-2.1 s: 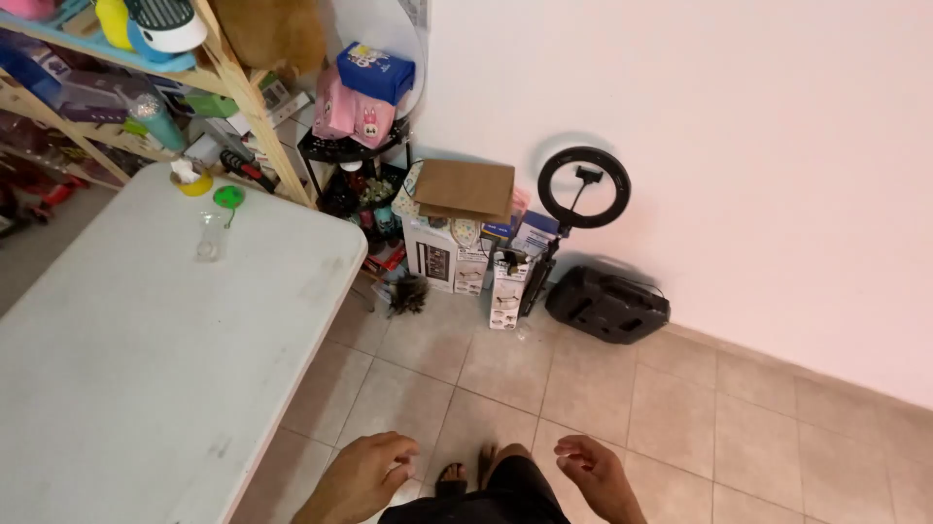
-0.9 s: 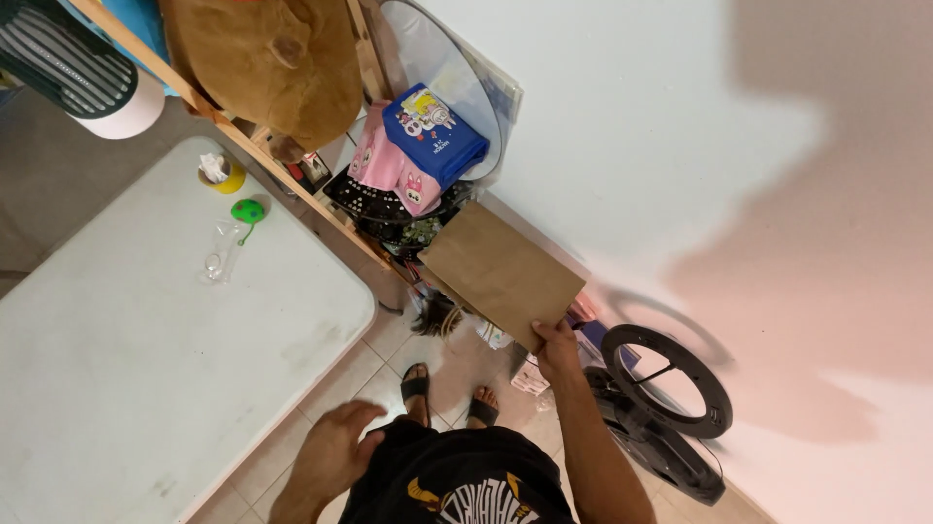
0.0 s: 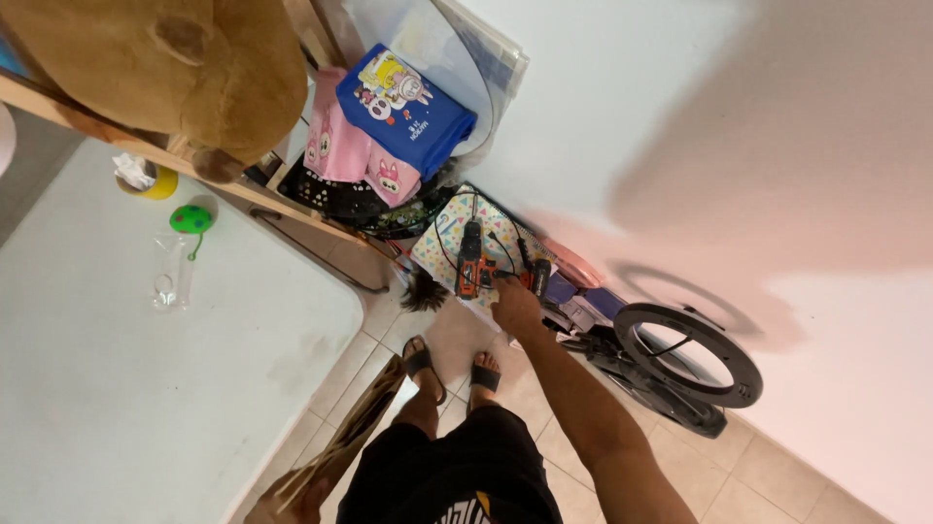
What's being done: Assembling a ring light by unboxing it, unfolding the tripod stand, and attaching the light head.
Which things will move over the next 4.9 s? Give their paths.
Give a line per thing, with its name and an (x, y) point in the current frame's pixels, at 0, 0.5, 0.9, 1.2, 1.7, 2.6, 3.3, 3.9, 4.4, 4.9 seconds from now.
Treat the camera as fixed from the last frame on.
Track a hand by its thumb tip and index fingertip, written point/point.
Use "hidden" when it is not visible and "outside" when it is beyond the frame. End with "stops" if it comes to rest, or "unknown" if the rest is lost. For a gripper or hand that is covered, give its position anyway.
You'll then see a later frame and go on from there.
brown paper bag: (347, 434) (325, 396) (386, 346) (425, 383) (456, 476) (441, 469) (358, 431) (246, 336) (243, 326) (243, 326)
ring light on black tripod with cable: (620, 349) (620, 349) (620, 349) (620, 349) (620, 349) (620, 349) (641, 377) (761, 509) outside outside
left hand: (329, 483)/(314, 474) (291, 437)/(287, 433) (332, 371)/(329, 362) (378, 409)/(374, 401) (412, 512)/(401, 499) (396, 510)/(389, 493) (326, 483)/(321, 472) (211, 362)/(216, 359) (416, 432)/(399, 398) outside/(649, 514)
right hand: (496, 303)/(494, 277) (477, 291)/(482, 291) (720, 506)/(723, 516) (709, 481)/(706, 475) (721, 450)/(722, 438) (651, 408)/(701, 381) (655, 369)/(648, 379) outside outside outside

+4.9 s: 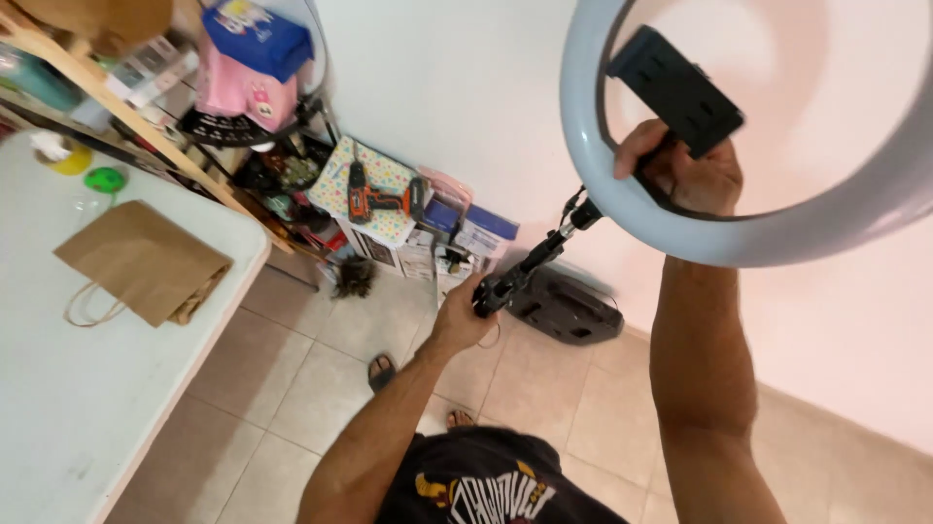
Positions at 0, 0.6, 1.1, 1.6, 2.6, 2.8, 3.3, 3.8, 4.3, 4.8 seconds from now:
ring light on black tripod with cable: (580, 218) outside hidden outside outside outside outside outside outside outside
left hand: (499, 314)/(493, 286) (115, 412)/(72, 427) outside outside unknown
right hand: (690, 146)/(650, 143) (309, 281)/(292, 271) outside outside outside outside outside outside outside outside

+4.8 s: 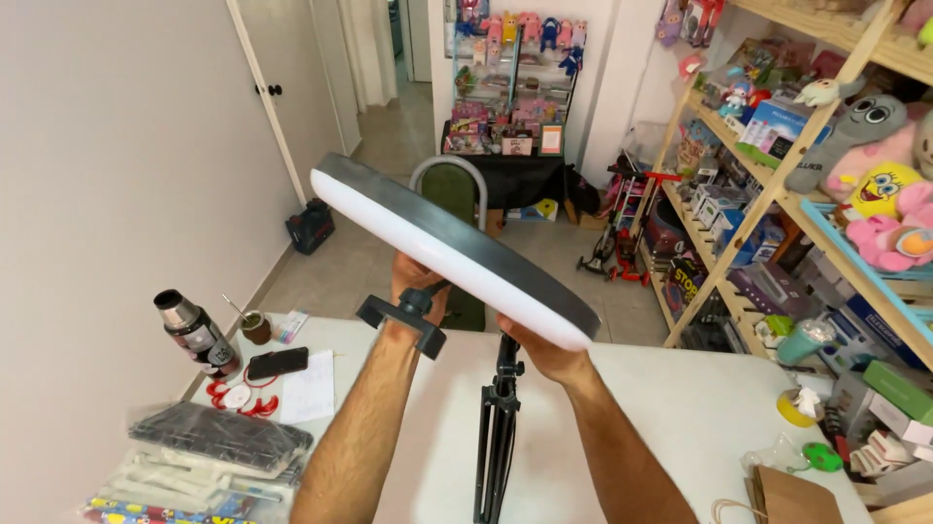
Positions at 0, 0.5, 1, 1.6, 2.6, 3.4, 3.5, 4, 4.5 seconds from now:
ring light on black tripod with cable: (509, 327) (518, 299) (519, 302) (515, 299) (504, 308) (508, 310) stops
left hand: (464, 261)/(445, 217) (493, 225)/(463, 204) (514, 309)/(509, 294) (503, 298)/(505, 289) (506, 319)/(512, 312) (499, 314)/(522, 316) (500, 314)/(524, 316) (508, 322)/(504, 301) (506, 319)/(513, 308)
right hand: (493, 313)/(501, 292) (560, 274)/(503, 290) (565, 277)/(517, 279) (562, 279)/(519, 284) (529, 276)/(531, 243) (550, 267)/(535, 241) (554, 266)/(534, 241) (534, 274)/(535, 239) (539, 273)/(543, 236)

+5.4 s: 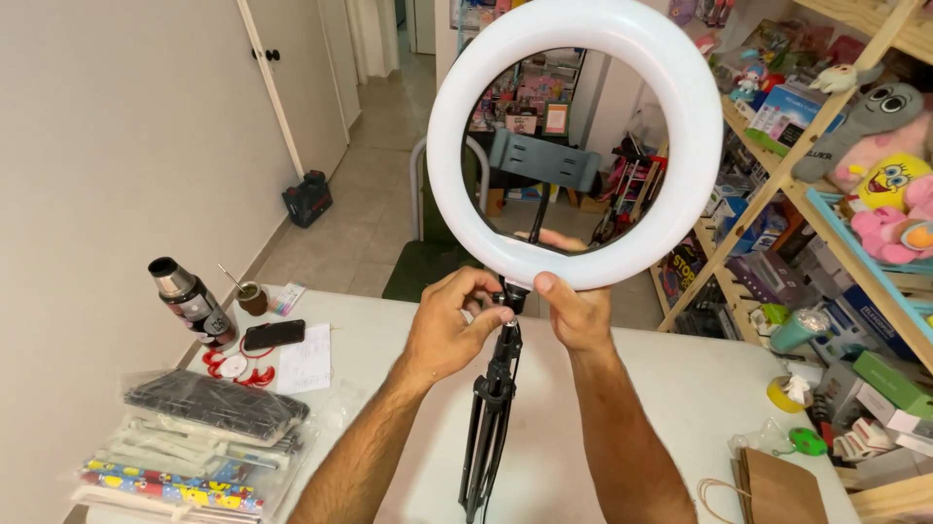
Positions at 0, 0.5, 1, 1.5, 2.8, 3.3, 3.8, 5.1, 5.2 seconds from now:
ring light on black tripod with cable: (513, 300) (514, 306) (518, 312) (518, 314) (518, 321) (518, 331) (525, 334) (489, 303) (488, 307)
left hand: (509, 311)/(499, 289) (503, 313)/(493, 305) (510, 318)/(499, 306) (507, 317)/(492, 324) (510, 415)/(501, 398) (520, 424)/(506, 402) (524, 425)/(513, 395) (453, 363)/(472, 382) (453, 363)/(471, 380)
right hand: (535, 276)/(542, 232) (534, 297)/(542, 250) (535, 293)/(544, 249) (542, 296)/(552, 249) (528, 327)/(547, 272) (520, 377)/(528, 416) (526, 400)/(527, 386) (490, 409)/(486, 403) (484, 408)/(481, 399)

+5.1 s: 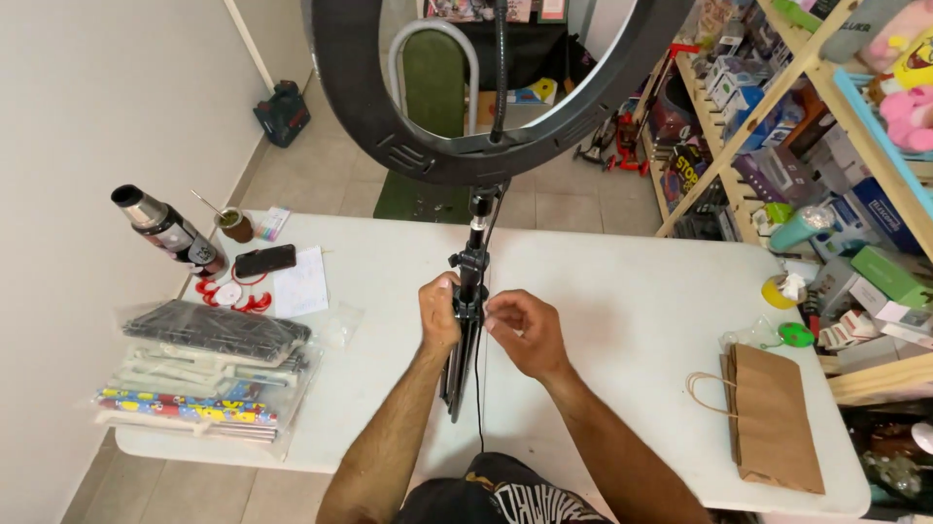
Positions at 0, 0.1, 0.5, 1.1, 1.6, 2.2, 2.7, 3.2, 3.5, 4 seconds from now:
ring light on black tripod with cable: (480, 215) (479, 220) (478, 229) (490, 224) (483, 195) (507, 237) (500, 219) (519, 249) (535, 247) (533, 258)
left hand: (445, 280)/(466, 299) (445, 281)/(465, 296) (446, 276)/(470, 292) (465, 285)/(497, 295) (470, 278)/(506, 290) (492, 300)/(505, 304) (499, 315)/(504, 316) (504, 320)/(503, 321) (508, 322)/(506, 323) (507, 315)/(494, 324)
right hand: (484, 324)/(480, 318) (479, 323)/(475, 315) (482, 324)/(483, 315) (499, 339)/(499, 316) (514, 327)/(500, 317) (525, 349)/(527, 328) (511, 358)/(511, 360) (527, 352)/(527, 338) (506, 302)/(512, 283) (503, 288)/(505, 291)

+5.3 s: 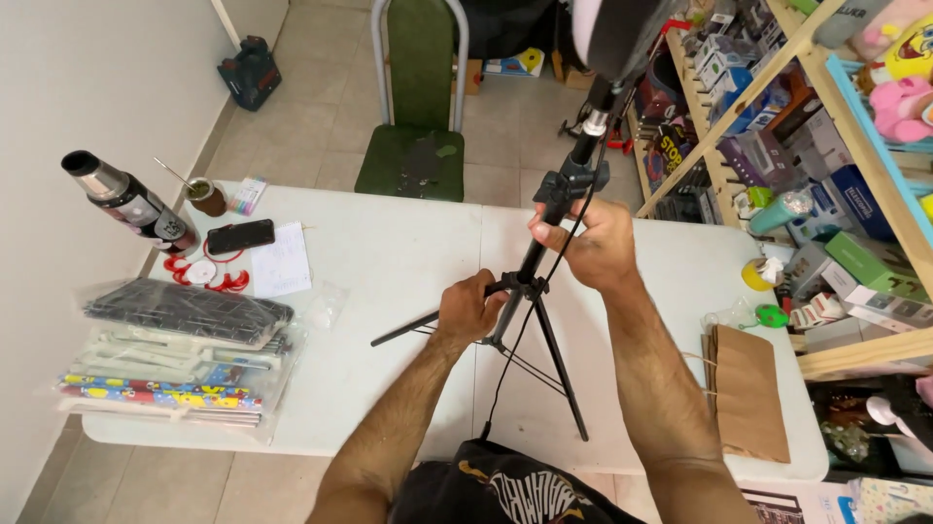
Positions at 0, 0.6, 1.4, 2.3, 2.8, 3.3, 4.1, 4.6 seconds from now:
ring light on black tripod with cable: (592, 128) (601, 100) (632, 146) (605, 93) (596, 97) (570, 105) stops
left hand: (508, 292)/(490, 296) (515, 290)/(499, 299) (531, 300)/(520, 313) (460, 346)/(460, 348) (443, 375)/(438, 349) (549, 433)/(556, 427) outside/(302, 515) (549, 420)/(561, 412)
right hand: (528, 227)/(537, 217) (541, 208)/(546, 193) (582, 215)/(579, 226) (608, 207)/(601, 207) (529, 396)/(537, 396) (518, 415)/(529, 376) (874, 298)/(839, 299) (660, 366)/(671, 348)

